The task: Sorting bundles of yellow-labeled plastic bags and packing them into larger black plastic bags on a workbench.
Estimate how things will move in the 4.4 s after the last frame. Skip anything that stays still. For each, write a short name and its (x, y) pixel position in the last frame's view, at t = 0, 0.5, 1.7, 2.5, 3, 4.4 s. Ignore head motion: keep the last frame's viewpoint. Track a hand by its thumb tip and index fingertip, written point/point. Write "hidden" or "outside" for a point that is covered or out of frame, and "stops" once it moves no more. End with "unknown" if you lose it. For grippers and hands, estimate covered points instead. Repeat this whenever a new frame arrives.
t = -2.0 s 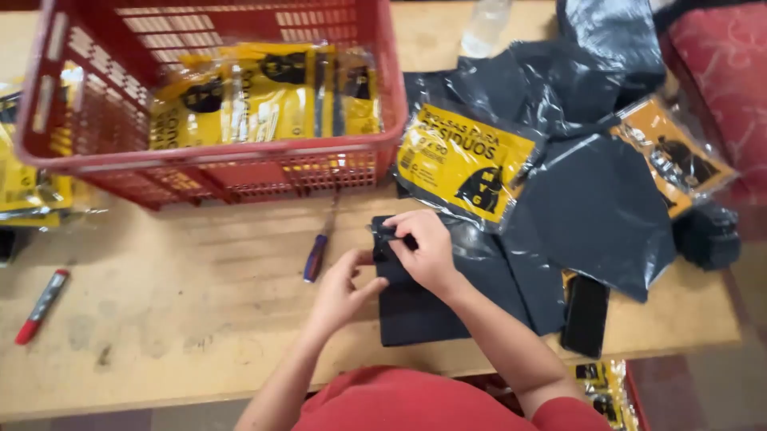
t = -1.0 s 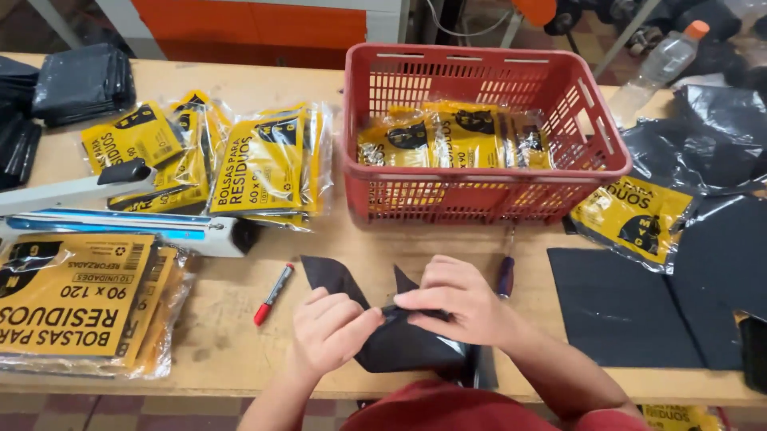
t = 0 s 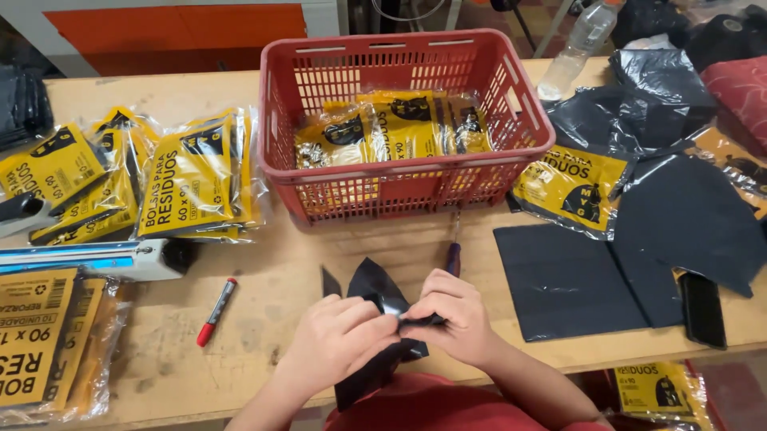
black plastic bag: (378, 326) (385, 329) (401, 326) (388, 329) (391, 315) (390, 299)
left hand: (398, 335)/(388, 327) (396, 331)/(389, 327) (419, 351)/(407, 342) (342, 321)/(349, 318) (403, 330)/(394, 331) (413, 346)/(412, 338)
right hand: (399, 330)/(408, 318) (411, 334)/(408, 323) (442, 379)/(465, 336) (461, 320)/(489, 318) (412, 341)/(415, 325) (420, 306)/(423, 314)

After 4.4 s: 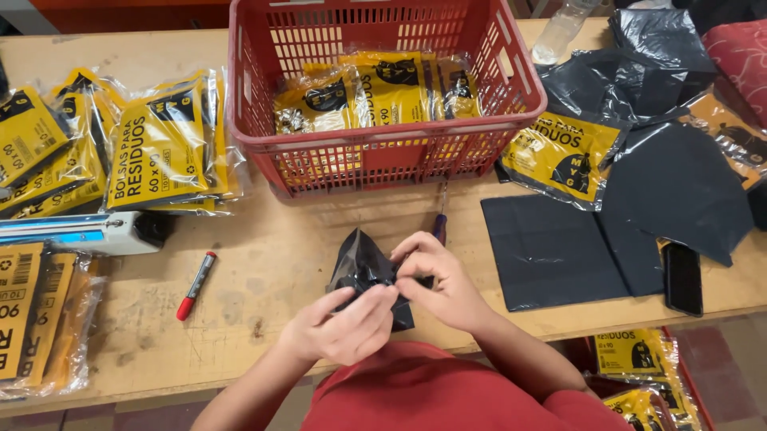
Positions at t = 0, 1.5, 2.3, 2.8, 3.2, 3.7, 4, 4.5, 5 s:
black plastic bag: (366, 273) (398, 223) (355, 288) (347, 269) (342, 270) (330, 269) (296, 291) (298, 302) (324, 292)
left hand: (388, 321)/(388, 312) (265, 229)/(263, 235) (309, 313)/(328, 236) (243, 348)/(258, 313) (253, 305)/(255, 294) (208, 259)/(221, 266) (302, 279)/(306, 249) (296, 286)/(289, 269) (190, 292)/(201, 258)
right hand: (398, 279)/(401, 287) (549, 141)/(532, 162) (379, 229)/(374, 222) (453, 171)/(439, 144) (466, 173)/(444, 152) (461, 204)/(454, 185) (317, 252)/(317, 241) (332, 286)/(306, 258) (436, 270)/(416, 235)

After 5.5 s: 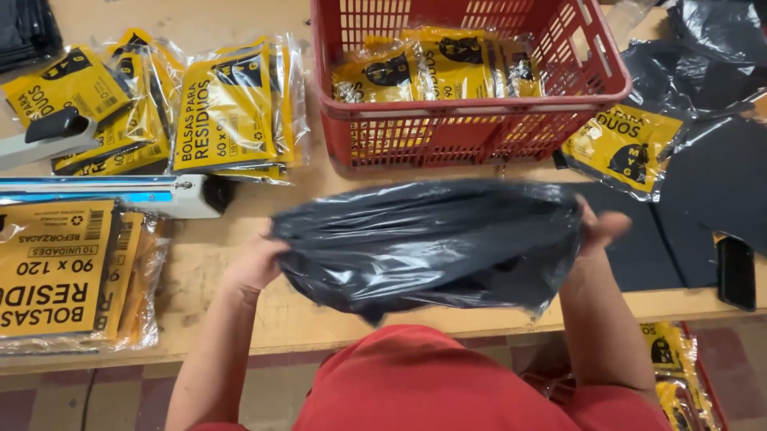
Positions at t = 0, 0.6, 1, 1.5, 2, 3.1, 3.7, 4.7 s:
black plastic bag: (422, 249) (375, 262) (375, 256) (365, 250) (380, 245) (351, 213) stops
stack of yellow-labeled bag packs: (458, 67) (458, 67) (458, 67) (458, 67) (458, 67) (458, 67) (458, 67) (441, 75)
left hand: (309, 238)/(310, 214) (315, 279)/(308, 280) (382, 274)/(365, 277) (332, 248)/(329, 249) (358, 281)/(356, 252) (300, 221)/(295, 208) (394, 183)/(389, 165) (505, 95)/(468, 93)
right hand: (507, 240)/(502, 247) (433, 268)/(437, 252) (398, 252)/(385, 229) (397, 266)/(400, 269) (414, 266)/(426, 231) (400, 242)/(398, 194) (492, 173)/(494, 173) (448, 24)/(459, 17)

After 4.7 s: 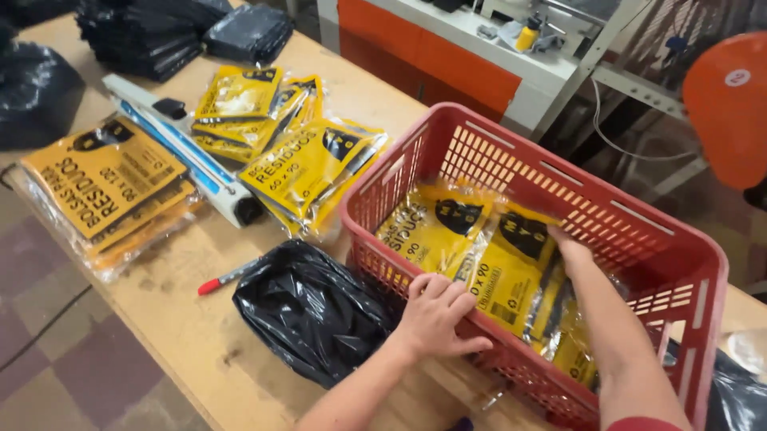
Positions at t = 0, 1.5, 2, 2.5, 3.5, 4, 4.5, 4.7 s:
stack of yellow-labeled bag packs: (509, 263) outside outside outside outside outside outside outside
left hand: (493, 344)/(466, 309) outside outside outside outside outside outside outside
right hand: (546, 226)/(567, 226) outside unknown

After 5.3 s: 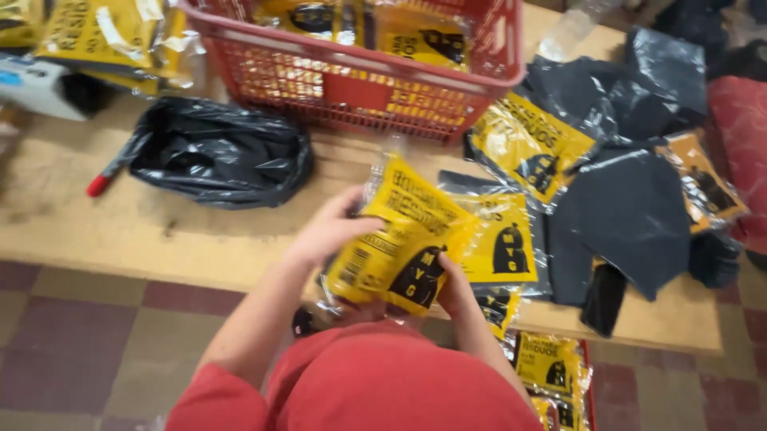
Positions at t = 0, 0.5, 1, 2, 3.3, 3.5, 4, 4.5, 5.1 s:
stack of yellow-labeled bag packs: (395, 239) (341, 237) (338, 237) (344, 233) (350, 239) stops
stack of yellow-labeled bag packs: (497, 239) (497, 239) (497, 239) (497, 239) (558, 221) (560, 222) (558, 240) (558, 248) (543, 246)
purple-handled screwdriver: (391, 174) (391, 174) (391, 174) (378, 154) (391, 148) stops
left hand: (398, 229)/(379, 190) (286, 222)/(277, 192) (281, 239)/(283, 200) (344, 251)/(332, 212) (645, 389)/(629, 371) (543, 354)/(531, 341) (437, 262)/(432, 238) (450, 226)/(441, 224) (505, 246)/(509, 224)
right hand: (440, 249)/(430, 249) (393, 241)/(393, 236) (389, 240)/(403, 242) (386, 153)/(380, 146) (439, 288)/(446, 262) (441, 279)/(444, 274) (519, 277)/(518, 283) (479, 272)/(478, 280) (497, 272)/(495, 263)

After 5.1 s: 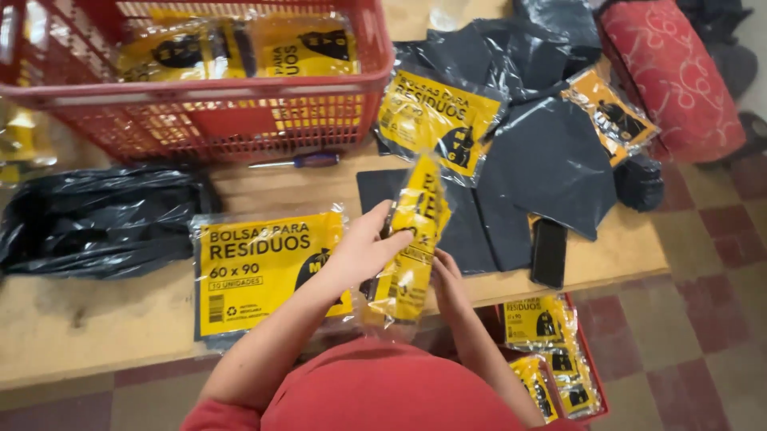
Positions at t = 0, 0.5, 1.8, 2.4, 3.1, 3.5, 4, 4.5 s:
stack of yellow-labeled bag packs: (407, 245) (273, 266) (260, 280) (257, 278) (272, 274) (272, 274) hidden hidden
single yellow-labeled bag pack: (439, 123) (439, 123) (439, 123) (439, 123) (436, 122) (450, 104) (308, 232) (268, 268)
left hand: (409, 241)/(409, 216) (244, 263)/(243, 225) (206, 280)/(206, 277) (215, 288)/(192, 272) (261, 266)/(256, 257) (255, 264)/(258, 261) (249, 271)/(259, 264) (213, 285)/(186, 271)
right hand: (432, 259)/(430, 249) (345, 265)/(347, 264) (341, 261)/(337, 250) (295, 265)/(330, 243) (466, 143)/(486, 152) (467, 111)/(468, 122) (394, 219)/(375, 216) (321, 264)/(350, 264)

